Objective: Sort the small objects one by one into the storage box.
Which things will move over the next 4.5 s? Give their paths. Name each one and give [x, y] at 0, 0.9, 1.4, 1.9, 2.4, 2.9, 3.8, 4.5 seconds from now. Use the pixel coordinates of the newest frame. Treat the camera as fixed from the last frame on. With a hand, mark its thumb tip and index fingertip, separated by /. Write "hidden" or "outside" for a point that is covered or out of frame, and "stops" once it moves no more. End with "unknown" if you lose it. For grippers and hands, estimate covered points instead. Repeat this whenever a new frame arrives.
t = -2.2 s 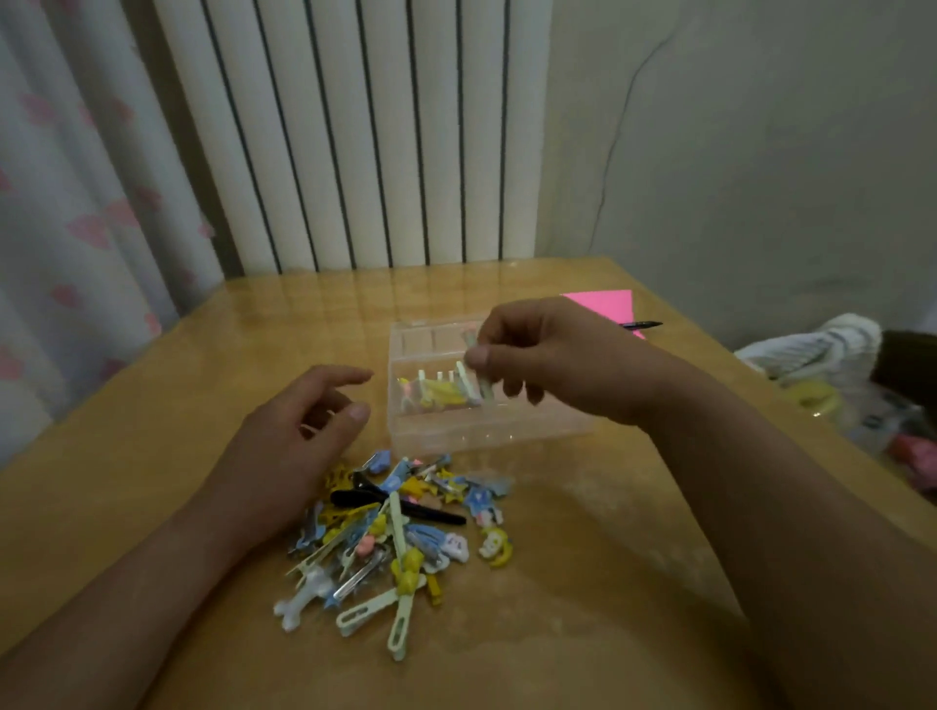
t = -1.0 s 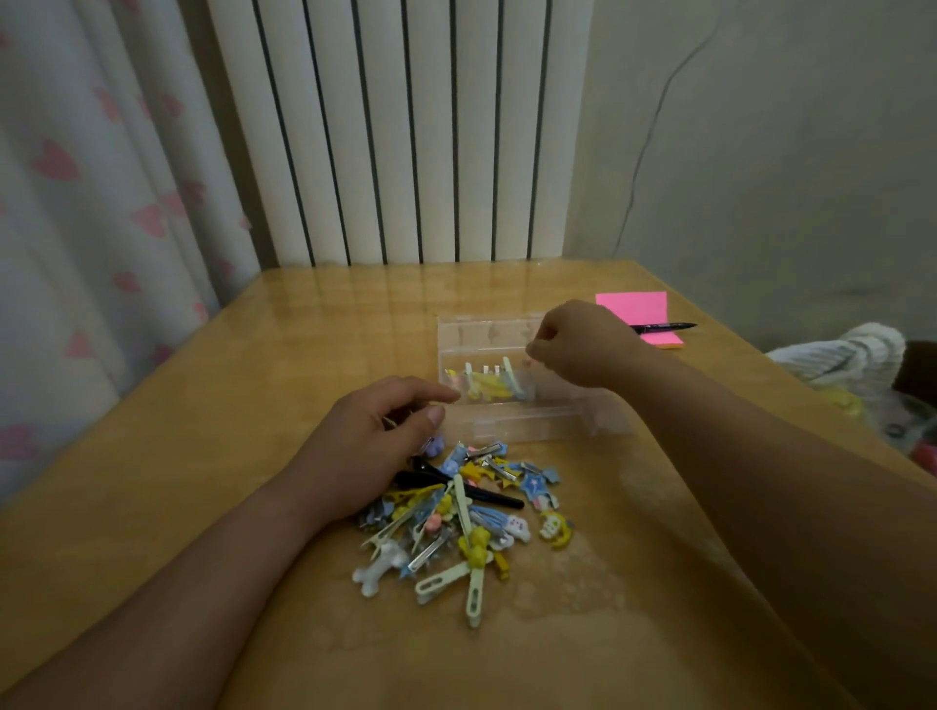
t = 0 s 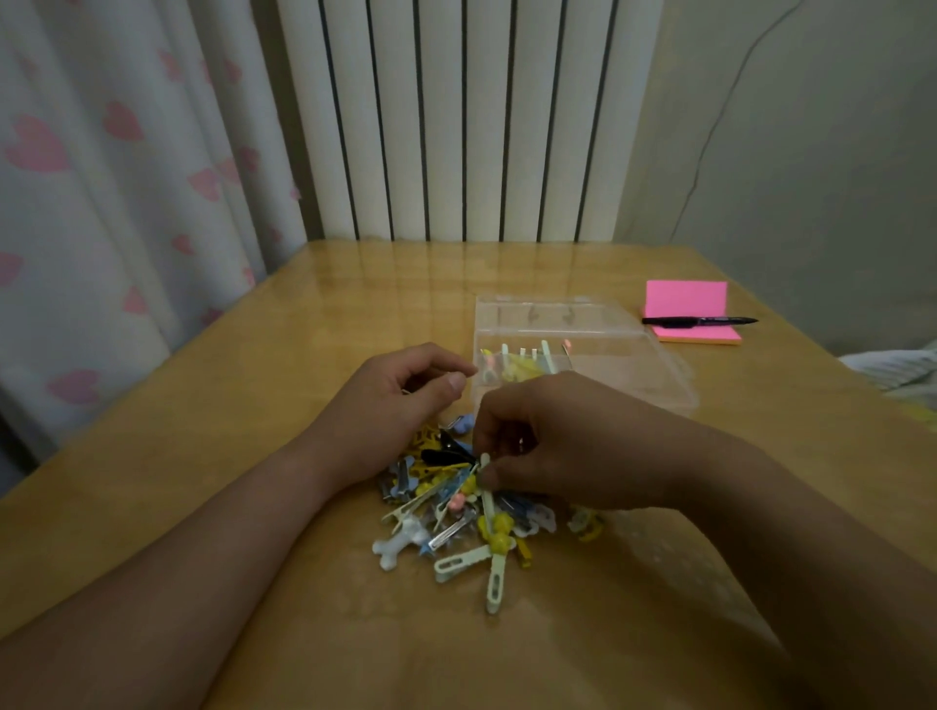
pale green clip with yellow charm: [489, 495] [588, 332] [584, 362] stops
pale green clip with white charm: hidden [492, 497] [492, 497] [492, 497] [492, 497] [497, 490] [515, 432] [597, 324]
right hand: [480, 476]/[477, 453] [580, 339]/[582, 315] [582, 353]/[595, 357] [580, 305]/[581, 310] [492, 487]/[517, 483] [503, 488]/[524, 492] [533, 432]/[507, 433] [583, 327]/[602, 341]

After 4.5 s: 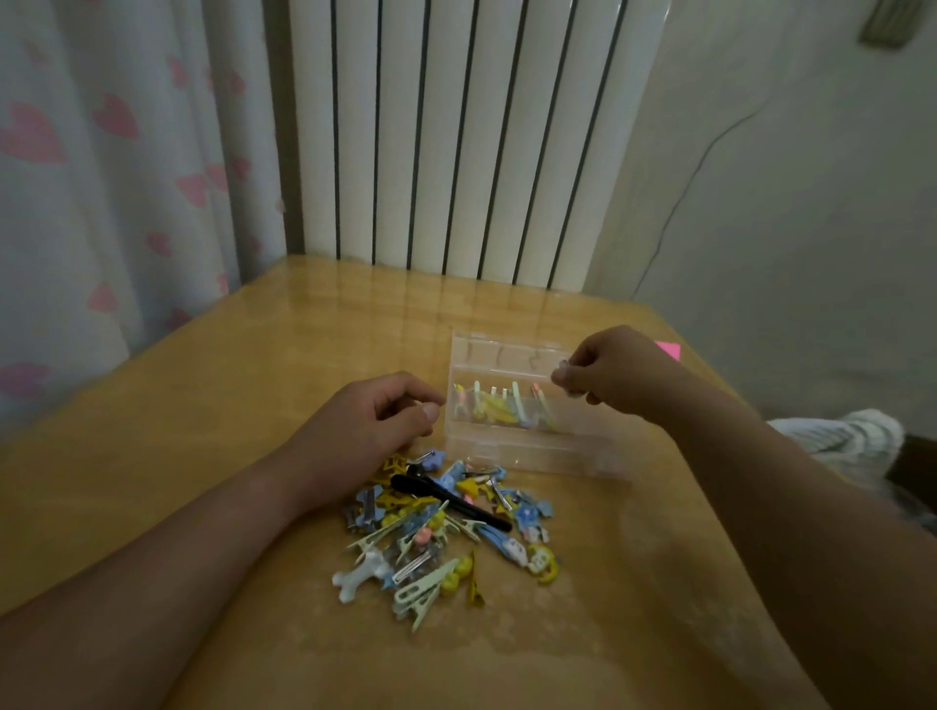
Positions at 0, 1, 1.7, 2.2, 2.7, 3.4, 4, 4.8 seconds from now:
pale green clip with white charm: [565, 372] hidden [559, 411] stops
small yellow-green hair clip: [505, 499] [505, 499] [510, 502] [513, 504] [590, 375] [574, 417] hidden hidden
pale green alligator clip: [468, 527] [468, 527] [468, 527] [468, 527] [468, 527] [468, 527] [464, 528] [526, 422]
right hand: [553, 374]/[569, 389] [502, 426]/[496, 427] [505, 495]/[500, 485] [513, 508]/[495, 495] [580, 367]/[591, 358] [574, 351]/[569, 358] [471, 506]/[469, 496] [521, 427]/[524, 432]

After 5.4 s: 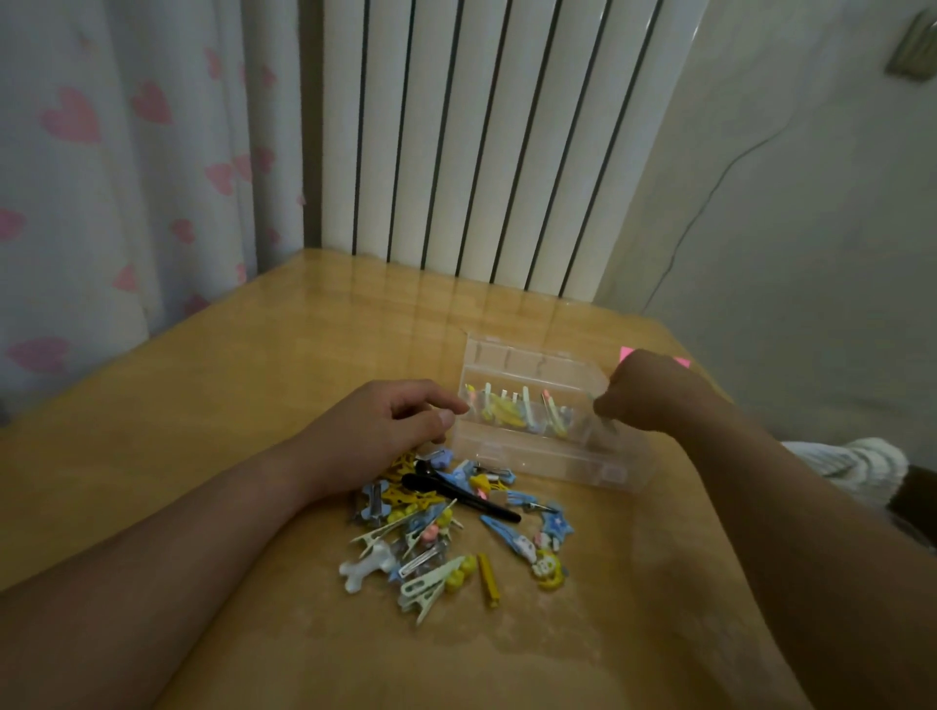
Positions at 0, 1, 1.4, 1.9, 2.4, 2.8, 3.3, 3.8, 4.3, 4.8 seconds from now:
pale green alligator clip: [600, 410] [592, 418] stops
pale green clip with pink flower: [430, 533] [430, 533] [436, 522] [581, 360] [601, 410] [601, 425] stops
pale green alligator clip: hidden hidden hidden [445, 527] [445, 527] [445, 527] [445, 527] [448, 528] [517, 440] [596, 402]
left hand: [448, 412]/[469, 409] [432, 400]/[453, 396] [432, 403]/[450, 404] [447, 414]/[467, 401] [448, 414]/[466, 405] stops
right hand: [601, 409]/[616, 409] [462, 492]/[447, 460] [435, 524]/[424, 491] [585, 365]/[584, 358] [598, 398]/[608, 399] [603, 389]/[609, 414] [511, 422]/[511, 429] [458, 518]/[448, 503] [527, 436]/[501, 446] [600, 398]/[595, 398]

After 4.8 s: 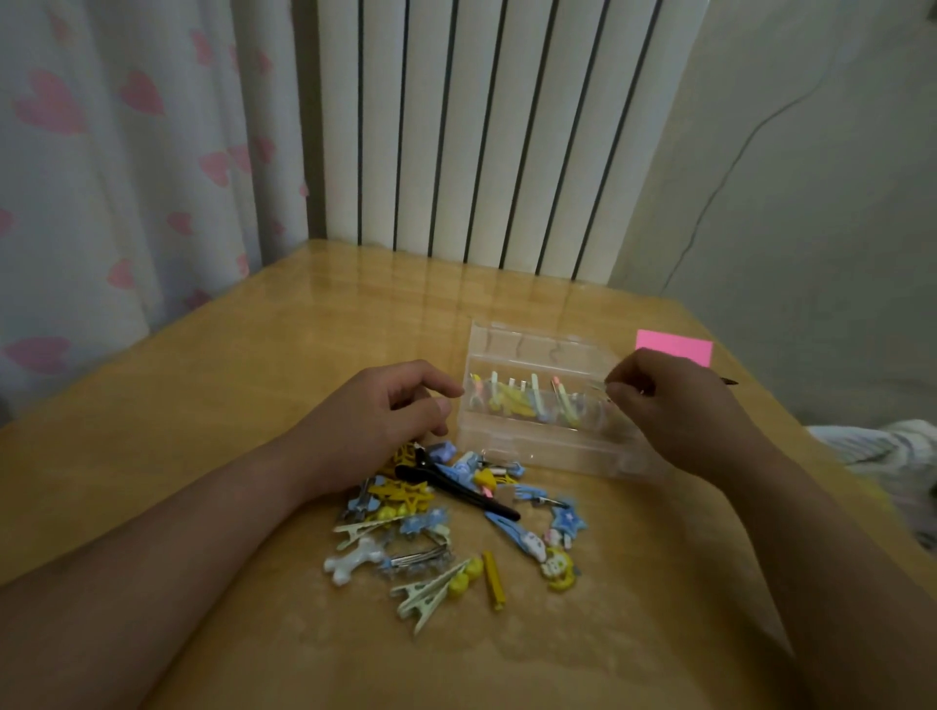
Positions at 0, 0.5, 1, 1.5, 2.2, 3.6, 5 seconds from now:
pale green alligator clip: [611, 388] [599, 399] [601, 406] [603, 413] [603, 413] hidden hidden
light blue hair clip: [423, 521] [423, 521] [423, 521] [421, 525] [616, 369] [597, 410] [597, 410]
yellow star hair clip: [404, 493] [404, 493] [404, 493] [404, 493] [404, 493] [404, 493] [610, 366]
left hand: [444, 401]/[462, 395] [442, 403]/[460, 396] [441, 399]/[454, 394] [438, 399]/[454, 395] [440, 400]/[457, 398] [425, 383]/[446, 387] [432, 390]/[452, 387]
right hand: [614, 383]/[609, 384] [596, 370]/[609, 404] [500, 428]/[491, 419] [438, 529]/[438, 503] [623, 373]/[628, 370] [428, 493]/[412, 458] [621, 368]/[624, 357]

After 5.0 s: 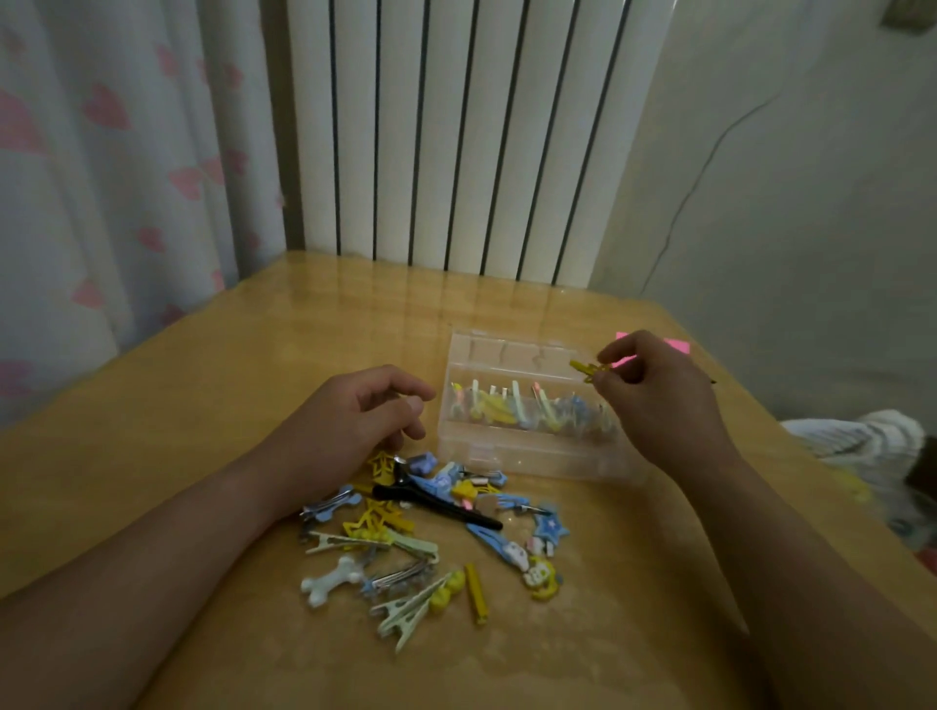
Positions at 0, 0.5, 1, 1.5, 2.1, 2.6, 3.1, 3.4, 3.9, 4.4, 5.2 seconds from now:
yellow star hair clip: [589, 370] [571, 399] [566, 403] [561, 408] [561, 408] hidden hidden hidden hidden hidden hidden
yellow star hair clip: [388, 514] [388, 514] [388, 514] [389, 516] [599, 381] [557, 398] stops
pale green flat hair clip: [413, 546] [413, 546] [413, 546] [413, 546] [413, 546] [413, 546] [413, 546] [413, 546] [404, 527] [484, 445] [512, 397]
right hand: [599, 372]/[602, 362] [580, 374]/[578, 382] [432, 448]/[427, 442] [405, 518]/[394, 500] [609, 380]/[603, 381] [576, 384]/[570, 388] [535, 373]/[530, 377] [418, 483]/[416, 482] [416, 528]/[410, 514] [485, 445]/[485, 449] [515, 378]/[512, 387]

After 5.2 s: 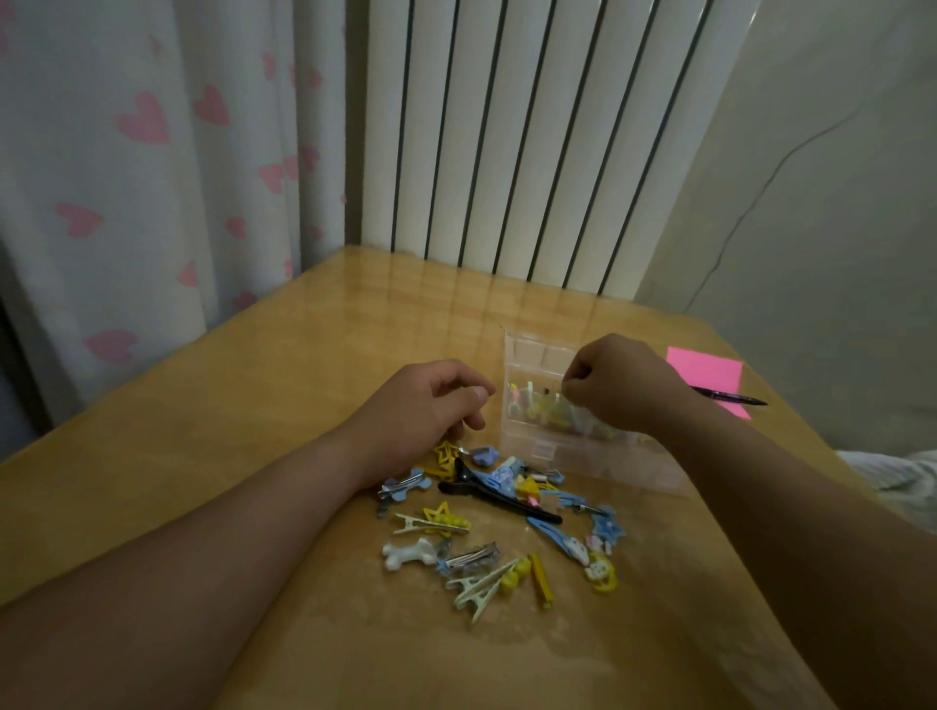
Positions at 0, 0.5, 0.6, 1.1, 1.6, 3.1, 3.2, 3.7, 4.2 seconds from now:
small pink hair clip: [533, 501] [533, 501] [533, 501] [605, 434] [661, 382] hidden hidden hidden hidden
small pale yellow hair clip: hidden hidden hidden hidden [518, 498] [515, 486] [515, 486] [665, 407] hidden
right hand: [572, 384]/[568, 392] [549, 374]/[546, 390] [526, 422]/[523, 428] [519, 488]/[508, 477] [660, 383]/[661, 379] [513, 486]/[517, 473] [517, 488]/[525, 483] [668, 399]/[673, 405] [598, 404]/[595, 407]

